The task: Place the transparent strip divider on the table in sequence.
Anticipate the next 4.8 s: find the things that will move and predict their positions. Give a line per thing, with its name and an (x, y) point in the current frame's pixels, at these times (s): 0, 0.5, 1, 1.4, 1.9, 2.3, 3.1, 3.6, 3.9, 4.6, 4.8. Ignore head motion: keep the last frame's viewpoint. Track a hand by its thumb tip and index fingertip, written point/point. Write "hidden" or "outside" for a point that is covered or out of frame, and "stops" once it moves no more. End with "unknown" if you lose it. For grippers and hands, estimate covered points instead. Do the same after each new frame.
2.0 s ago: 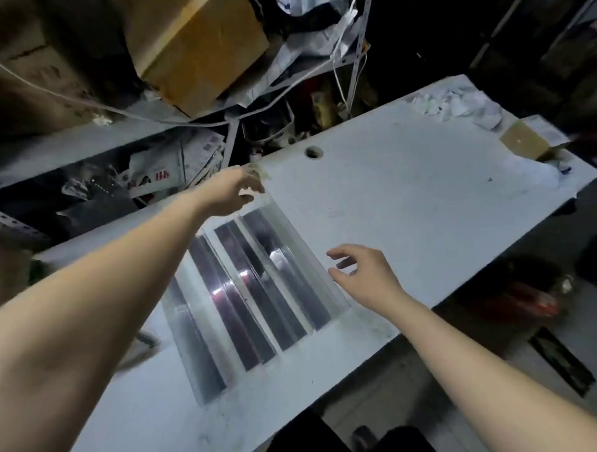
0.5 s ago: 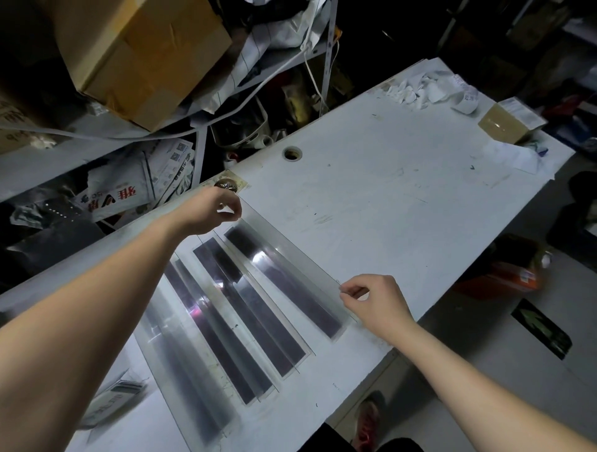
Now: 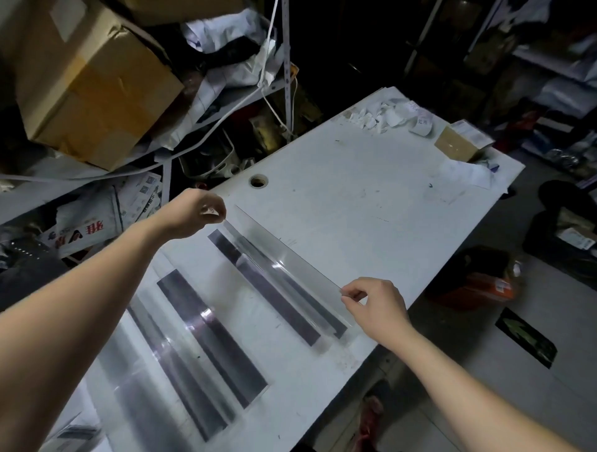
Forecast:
clear divider with dark strip: (279, 277) (367, 235) (408, 187) (408, 168) (411, 164) stops
left hand: (218, 220)/(220, 221) (301, 184)/(304, 183) (351, 138)/(357, 136) (360, 119)/(362, 119) (363, 113)/(364, 113) (366, 111)/(367, 111) (368, 111)/(370, 110) (365, 110)/(367, 101) (353, 114)/(348, 95) (333, 203)/(298, 184) (291, 265)/(247, 246)
right hand: (345, 297)/(342, 295) (437, 252)/(434, 252) (475, 207)/(474, 206) (463, 189)/(463, 185) (471, 186)/(470, 182) (471, 184)/(470, 180) (472, 184)/(471, 178) (473, 181)/(474, 175) (469, 169)/(469, 155) (411, 190)/(399, 162) (382, 226)/(365, 193)

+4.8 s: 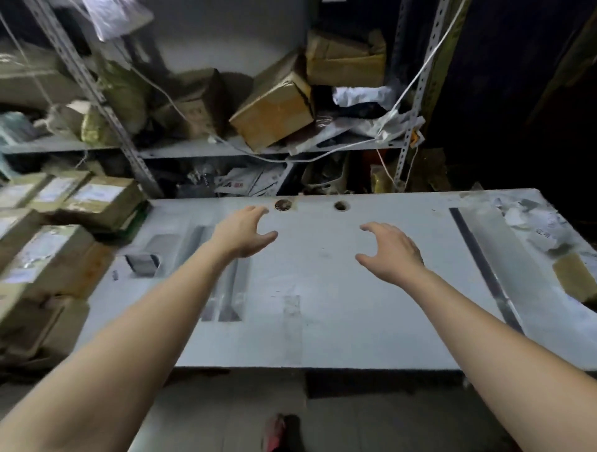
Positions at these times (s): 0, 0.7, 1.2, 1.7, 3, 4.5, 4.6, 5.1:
clear divider with dark strip: (235, 284) (235, 284) (235, 284) (241, 269) (326, 268) (409, 264) stops
left hand: (276, 231)/(266, 209) (211, 220)/(217, 206) (238, 204)/(244, 205) (235, 213)/(237, 214) (302, 203)/(304, 203) (392, 189)/(395, 188) (394, 189)/(397, 189) (397, 192)/(404, 186)
right hand: (358, 253)/(364, 225) (228, 258)/(245, 239) (229, 291)/(241, 282) (244, 294)/(245, 290) (365, 313)/(365, 308) (446, 320)/(443, 311) stops

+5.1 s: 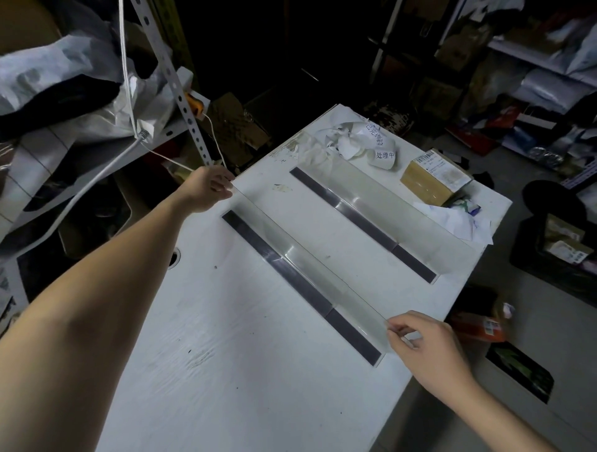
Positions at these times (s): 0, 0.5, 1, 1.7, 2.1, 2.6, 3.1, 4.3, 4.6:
left hand: (229, 195)/(231, 181) (228, 195)/(228, 177) (188, 233)/(170, 206) outside outside outside outside outside outside
right hand: (391, 339)/(387, 335) (388, 336)/(387, 321) (346, 310)/(344, 272) outside outside outside outside outside outside

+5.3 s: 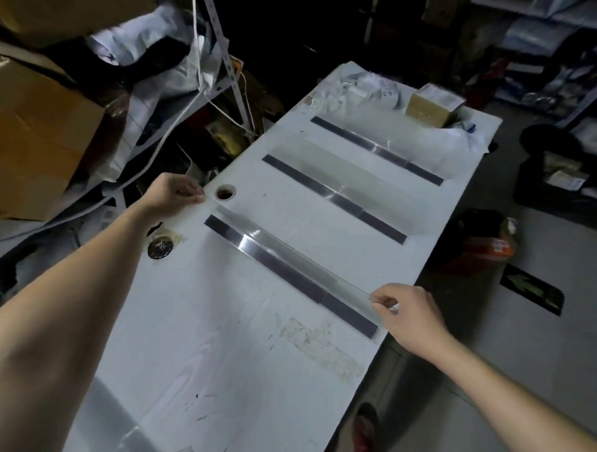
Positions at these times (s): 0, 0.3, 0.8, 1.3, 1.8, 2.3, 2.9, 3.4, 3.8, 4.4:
clear divider with dark strip: (107, 424) (107, 424) (107, 424) (107, 424) (107, 424) (107, 424) (107, 424) (107, 424) (107, 424) (135, 451)
left hand: (204, 201)/(201, 200) (207, 195)/(203, 194) (209, 192)/(206, 191) (211, 191)/(209, 186) (204, 203)/(198, 185) (138, 271)/(117, 255) outside outside (24, 425)/(36, 395) (43, 408)/(42, 411)
right hand: (375, 305)/(371, 300) (362, 305)/(357, 299) (361, 305)/(355, 303) (358, 302)/(356, 294) (353, 299)/(357, 276) (289, 283)/(286, 248) outside/(141, 412) outside outside outside

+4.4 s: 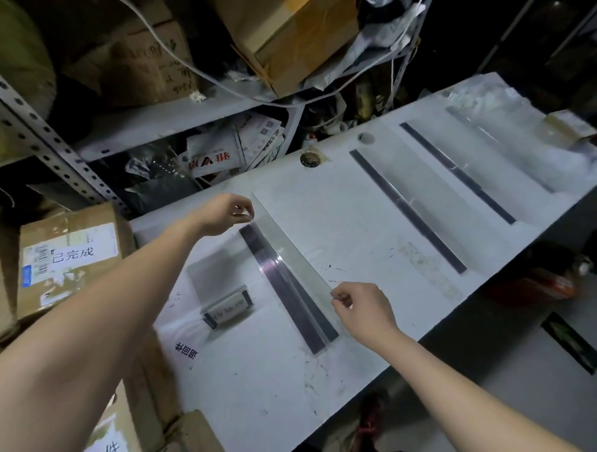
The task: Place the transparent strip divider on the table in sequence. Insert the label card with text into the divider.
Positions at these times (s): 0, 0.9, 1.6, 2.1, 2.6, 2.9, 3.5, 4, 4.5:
clear divider with dark strip: (290, 280) (356, 254) (373, 236) (355, 244) (348, 247) stops
left hand: (248, 220)/(249, 221) (304, 175)/(309, 175) (324, 150)/(326, 150) (310, 160)/(310, 161) (305, 162)/(303, 163) (304, 161)/(305, 163) (309, 158)/(311, 154) (293, 164)/(282, 142) (258, 219)/(231, 195)
right hand: (337, 300)/(331, 298) (431, 288)/(426, 288) (449, 277)/(444, 278) (422, 287)/(420, 290) (413, 292)/(411, 295) (414, 292)/(412, 296) (407, 292)/(409, 288) (400, 255)/(402, 237) (372, 238)/(365, 204)

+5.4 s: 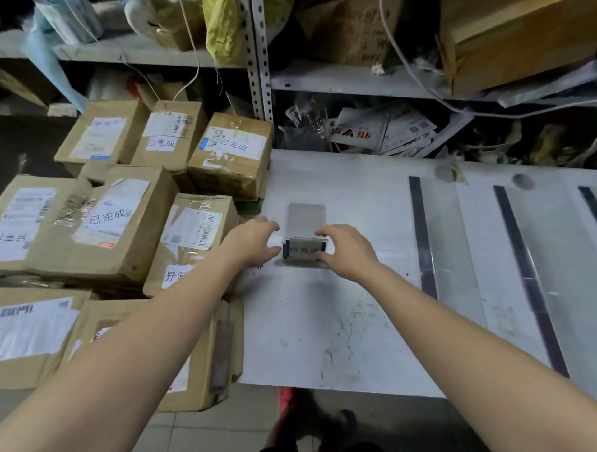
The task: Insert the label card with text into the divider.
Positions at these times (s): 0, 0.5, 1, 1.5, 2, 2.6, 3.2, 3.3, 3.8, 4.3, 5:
label card reading 待处理: (305, 249) (304, 249) (333, 232) (349, 240) (350, 241) (350, 240) (357, 240) (358, 239) (379, 242) (414, 248) (365, 216)
label card reading 异常件: hidden hidden hidden hidden (306, 242) (304, 241) (304, 230) (304, 226) (313, 225) (334, 226) (306, 196)
left hand: (278, 245)/(276, 224) (281, 246)/(280, 231) (292, 247)/(297, 236) (297, 237)/(298, 238) (288, 237)/(295, 235) (294, 238)/(294, 237) (291, 215)/(293, 219) (290, 211)/(292, 215) (298, 208)/(300, 210) (319, 208)/(320, 205) (292, 182)/(292, 183)
right hand: (319, 250)/(318, 231) (320, 242)/(315, 242) (348, 225)/(343, 218) (365, 234)/(360, 228) (365, 234)/(360, 228) (365, 236)/(360, 230) (375, 235)/(369, 228) (377, 234)/(371, 227) (400, 239)/(394, 231) (438, 246)/(431, 235) (380, 209)/(375, 203)

